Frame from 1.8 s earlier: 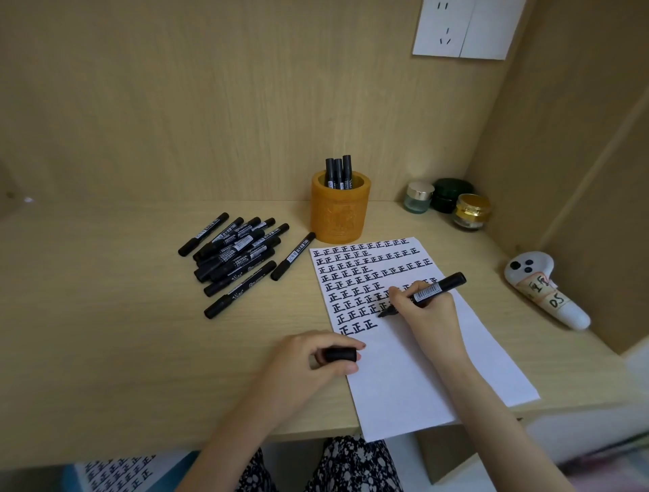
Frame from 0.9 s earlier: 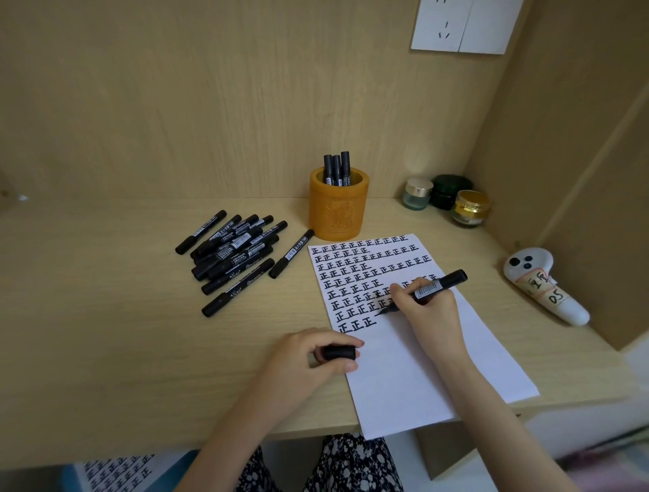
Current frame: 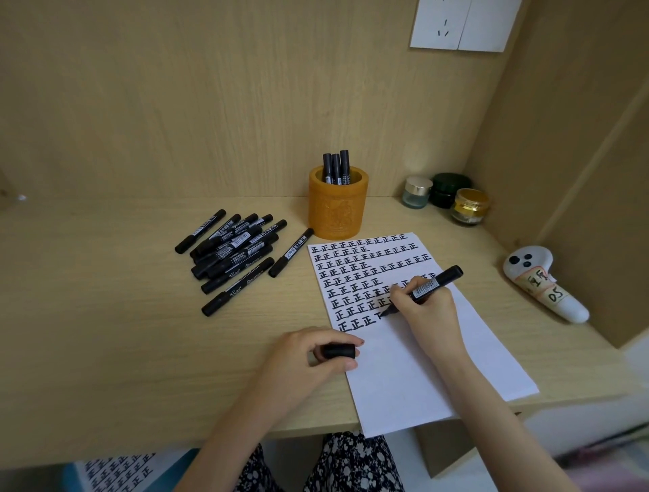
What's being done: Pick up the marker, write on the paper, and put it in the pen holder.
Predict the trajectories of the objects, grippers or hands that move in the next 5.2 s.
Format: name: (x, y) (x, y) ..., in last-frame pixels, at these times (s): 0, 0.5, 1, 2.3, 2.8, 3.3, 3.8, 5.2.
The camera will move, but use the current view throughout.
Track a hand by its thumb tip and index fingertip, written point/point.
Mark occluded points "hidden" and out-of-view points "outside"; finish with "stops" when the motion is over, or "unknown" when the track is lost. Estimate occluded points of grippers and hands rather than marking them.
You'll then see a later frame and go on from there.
black marker: (423, 290) (419, 291) (424, 291) (438, 288) (401, 308) (366, 311) (357, 298) (349, 146)
left hand: (357, 363)/(367, 342) (357, 363)/(368, 340) (358, 362)/(368, 340) (358, 359)/(369, 336) (351, 343)/(336, 327) (346, 342)/(328, 335) (340, 315)/(332, 310) (285, 267)/(286, 244)
right hand: (393, 288)/(405, 306) (388, 285)/(398, 306) (392, 289)/(402, 305) (399, 273)/(408, 290) (373, 288)/(398, 315) (345, 294)/(361, 317) (365, 261)/(369, 273) (347, 140)/(362, 123)

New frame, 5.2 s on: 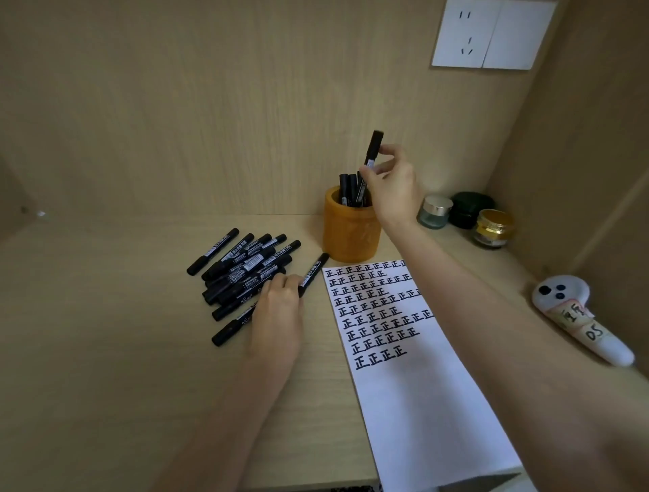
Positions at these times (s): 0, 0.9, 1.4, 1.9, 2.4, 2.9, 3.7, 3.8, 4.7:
black marker: (368, 168) (377, 189) stops
black marker: (307, 280) (318, 284) (360, 291) (376, 304) (434, 299) (462, 318) (453, 323) stops
left hand: (298, 293)/(300, 268) (307, 308)/(304, 284) (350, 319)/(348, 296) (361, 325)/(365, 339) (358, 335)/(368, 319) (377, 397)/(383, 375) stops
right hand: (366, 162)/(382, 144) (371, 188)/(368, 186) (353, 272)/(358, 286) (362, 294)/(368, 310) (421, 279)/(430, 306) (416, 301)/(428, 325) (419, 312)/(430, 333) (418, 313)/(430, 335) (424, 321)/(442, 339)

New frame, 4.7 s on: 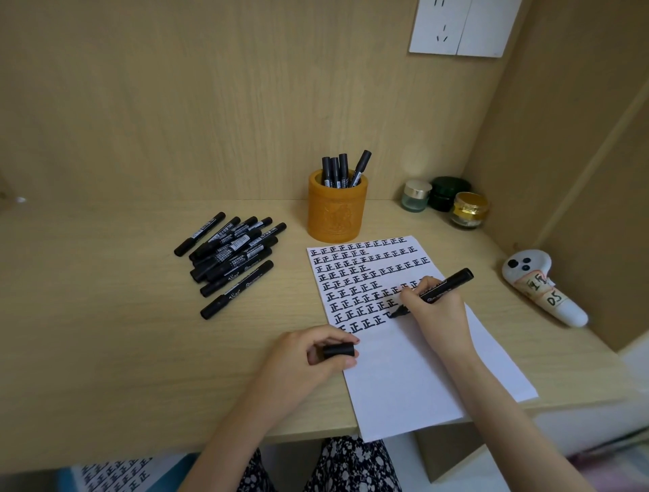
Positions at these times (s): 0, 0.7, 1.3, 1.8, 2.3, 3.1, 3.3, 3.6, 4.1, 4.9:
black marker: (431, 293) (432, 292) (430, 294) (429, 293) (437, 292) (401, 294) (381, 300) (370, 298) (359, 290) (384, 171)
left hand: (357, 360)/(363, 342) (357, 360)/(362, 342) (357, 360)/(362, 342) (357, 360)/(362, 343) (357, 358)/(362, 341) (347, 334)/(336, 316) (350, 331)/(338, 315) (348, 323)/(337, 315) (334, 304)/(328, 291) (316, 267)/(317, 263)
right hand: (401, 292)/(418, 307) (404, 288)/(412, 305) (401, 294)/(415, 306) (400, 291)/(416, 308) (409, 292)/(424, 303) (367, 271)/(386, 300) (353, 278)/(373, 305) (340, 282)/(355, 307) (338, 263)/(354, 292) (381, 167)/(388, 163)

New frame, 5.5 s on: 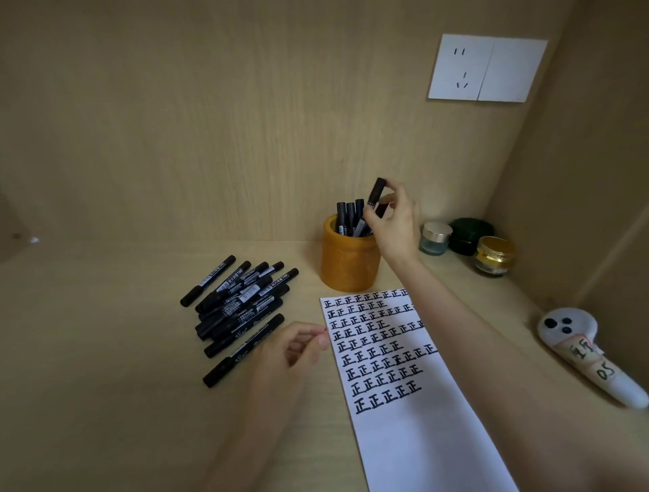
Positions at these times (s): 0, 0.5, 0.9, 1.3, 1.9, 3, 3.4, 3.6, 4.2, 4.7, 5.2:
black marker: (370, 207) (361, 221) stops
black marker: (244, 350) (244, 350) (214, 374) (247, 334) (244, 339) (370, 360) (381, 369) (383, 373) (461, 347) (474, 356) (471, 357)
left hand: (326, 338)/(331, 331) (322, 341)/(329, 336) (284, 334)/(290, 316) (259, 356)/(257, 331) (243, 369)/(233, 340) (365, 376)/(370, 375) (377, 384)/(390, 396) (385, 386)/(397, 409) (365, 403)/(378, 372) (385, 457)/(401, 428) (387, 454)/(400, 426)
right hand: (367, 204)/(384, 177) (358, 221)/(373, 191) (376, 231)/(393, 204) (374, 287)/(371, 269) (384, 330)/(375, 323) (372, 358)/(369, 355) (381, 362)/(378, 364) (385, 364)/(380, 365) (458, 326)/(457, 339) (431, 337)/(459, 366) (437, 343)/(450, 365)

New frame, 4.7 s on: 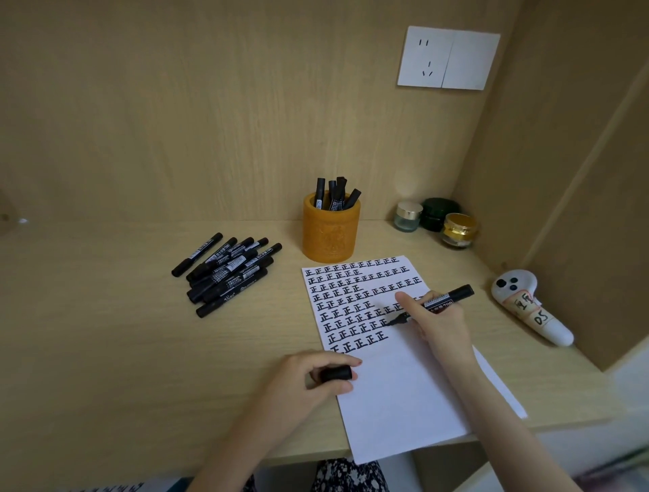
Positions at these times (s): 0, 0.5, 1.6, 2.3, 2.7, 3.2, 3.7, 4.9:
black marker: (431, 305) (430, 308) (430, 309) (433, 308) (429, 309) (432, 311) (434, 310) (389, 317)
left hand: (353, 383)/(366, 360) (355, 381)/(366, 358) (355, 383)/(364, 359) (354, 382)/(364, 360) (356, 382)/(366, 359) (355, 381)/(365, 359) (356, 382)/(365, 359) (343, 355)/(329, 338)
right hand: (396, 292)/(418, 315) (402, 299)/(412, 316) (406, 303)/(416, 316) (411, 305)/(418, 319) (405, 302)/(415, 320) (408, 307)/(417, 320) (411, 307)/(419, 317) (362, 297)/(387, 320)

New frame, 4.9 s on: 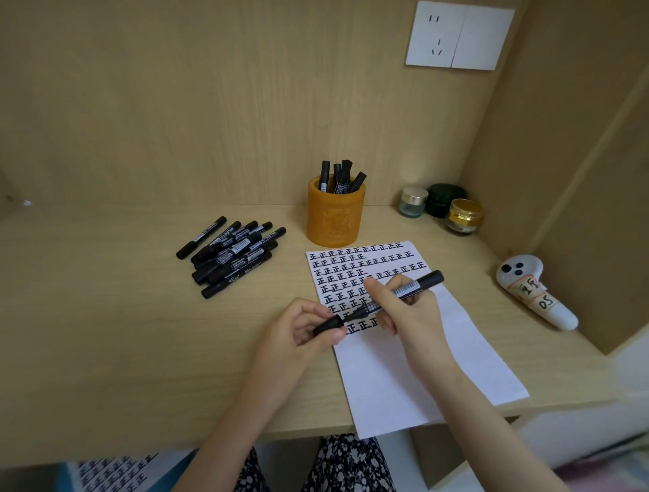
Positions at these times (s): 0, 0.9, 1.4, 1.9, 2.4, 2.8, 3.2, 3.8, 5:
black marker: (394, 296) (351, 289) (327, 276) (350, 153) (330, 177) (336, 177) stops
black marker: (237, 275) (237, 275) (237, 275) (242, 265) (242, 267) (244, 278) (287, 260) (343, 277) (388, 285)
left hand: (348, 335)/(333, 318) (331, 308)/(324, 300) (320, 265)/(318, 262) (252, 276)/(253, 262) (244, 276)/(241, 259) (246, 280)/(239, 268) (279, 268)/(283, 259) (329, 297)/(333, 301) (340, 305)/(345, 294)
right hand: (367, 279)/(392, 301) (344, 263)/(348, 290) (318, 282)/(319, 268) (348, 151)/(374, 112) (329, 169)/(335, 151) (331, 188)/(339, 163) (314, 238)/(315, 240) (330, 270)/(334, 283) (383, 266)/(394, 291)

